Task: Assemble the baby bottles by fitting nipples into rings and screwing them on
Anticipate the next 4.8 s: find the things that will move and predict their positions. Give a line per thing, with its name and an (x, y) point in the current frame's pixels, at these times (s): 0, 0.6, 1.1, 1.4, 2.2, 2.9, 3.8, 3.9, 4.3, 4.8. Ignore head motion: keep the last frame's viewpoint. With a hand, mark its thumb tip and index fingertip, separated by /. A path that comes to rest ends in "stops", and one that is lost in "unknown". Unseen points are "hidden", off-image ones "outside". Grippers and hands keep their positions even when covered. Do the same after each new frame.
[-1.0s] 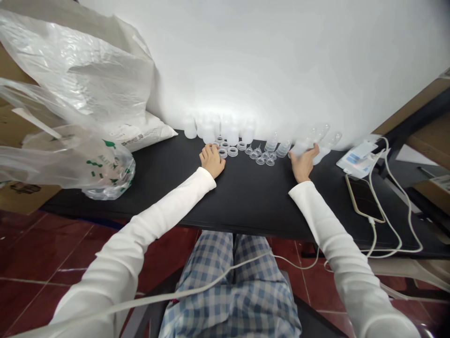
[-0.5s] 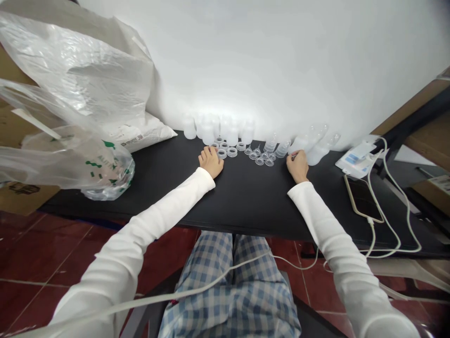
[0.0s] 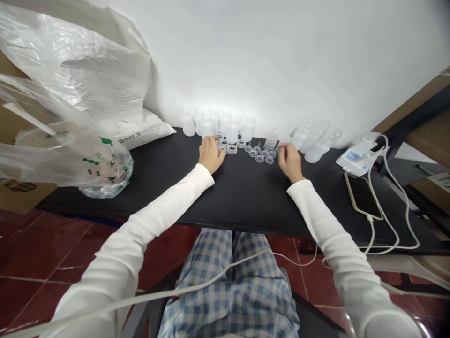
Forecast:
translucent screw ring: (232, 148) (232, 153) (234, 153) (239, 156) (242, 161) (242, 160) (243, 158) stops
clear silicone nipple: (259, 158) (261, 159) (248, 163) (240, 165) (244, 163) (242, 161) stops
left hand: (220, 151)/(218, 142) (233, 153)/(234, 151) (234, 146)/(232, 147) (239, 150)/(237, 154) (245, 168)/(244, 160) (243, 168)/(238, 157) (244, 163)/(237, 157) stops
right hand: (282, 149)/(277, 148) (258, 160)/(259, 157) (246, 166)/(243, 164) (240, 169)/(236, 168) (243, 162)/(247, 157) (243, 166)/(244, 158) (240, 162)/(248, 158) stops

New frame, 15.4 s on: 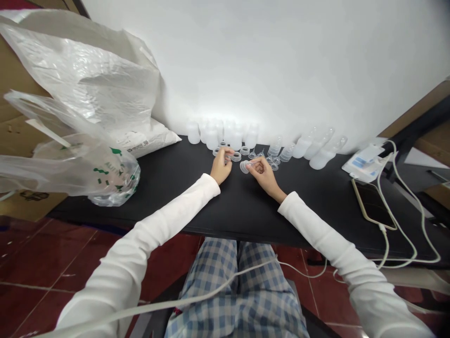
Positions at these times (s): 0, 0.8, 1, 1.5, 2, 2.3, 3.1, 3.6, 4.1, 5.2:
clear silicone nipple: (248, 166) (250, 166) (250, 166) (254, 165) (254, 166) (253, 167) (254, 169) (252, 167) (253, 171) (256, 174)
frosted baby bottle body: (193, 132) (193, 131) (191, 130) (227, 155) (232, 163) (230, 168) (232, 170) (231, 168) (232, 172) (235, 170)
left hand: (230, 161)/(232, 153) (199, 141)/(189, 127) (198, 139)/(188, 130) (218, 160)/(221, 146) (225, 168)/(234, 156) (230, 175)/(232, 162) (231, 176)/(231, 163) (231, 174)/(231, 161) (232, 177)/(233, 164) (235, 175)/(238, 161)
right hand: (246, 166)/(250, 164) (247, 164)/(250, 165) (247, 165)/(249, 163) (248, 167)/(255, 163) (248, 170)/(252, 165) (249, 170)/(249, 166) (250, 166)/(250, 165) (244, 175)/(245, 161) (248, 170)/(248, 172) (246, 180)/(250, 172)

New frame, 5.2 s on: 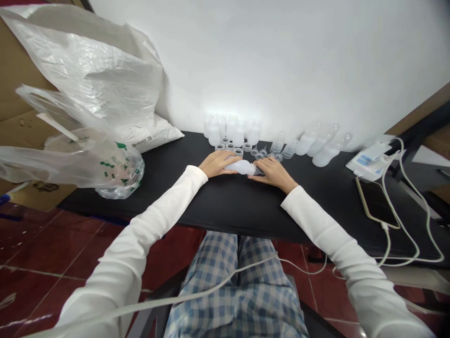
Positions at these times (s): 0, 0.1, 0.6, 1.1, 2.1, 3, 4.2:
translucent screw ring: (252, 169) (253, 166) (251, 163) (251, 162) (248, 160) (250, 163) (257, 165)
clear silicone nipple: (258, 171) (260, 167) (259, 163) (259, 162) (255, 160) (257, 163) (263, 165)
clear bottle cap: (291, 147) (291, 147) (291, 148) (290, 148) (261, 160) (261, 163) (265, 165)
right hand: (248, 176)/(252, 168) (252, 173)/(255, 167) (291, 147)/(289, 139) (293, 147)/(293, 138) (258, 166)/(262, 156) (254, 168)/(254, 159) (262, 155)/(264, 163)

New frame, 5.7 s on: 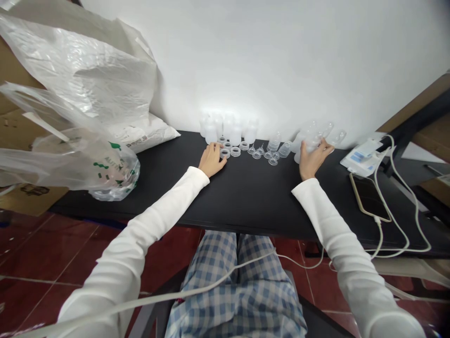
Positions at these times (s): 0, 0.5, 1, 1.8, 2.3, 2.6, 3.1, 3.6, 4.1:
translucent screw ring: (225, 153) (225, 153) (225, 153) (242, 157) (243, 158) (244, 158) (246, 160) stops
clear silicone nipple: (273, 161) (273, 161) (273, 162) (248, 160) (247, 159) (252, 160) stops
left hand: (225, 156)/(222, 148) (225, 158)/(224, 155) (227, 149)/(224, 154) (242, 150)/(241, 156) (242, 150)/(241, 157) (241, 150)/(240, 157) (246, 152)/(244, 156) (252, 161)/(250, 156) (251, 164)/(245, 157)
right hand: (303, 141)/(319, 137) (303, 143)/(316, 138) (270, 164)/(269, 160) (246, 165)/(243, 161) (249, 164)/(245, 159) (254, 159)/(253, 155) (250, 161)/(250, 160) (251, 159)/(259, 156) (247, 163)/(251, 158)

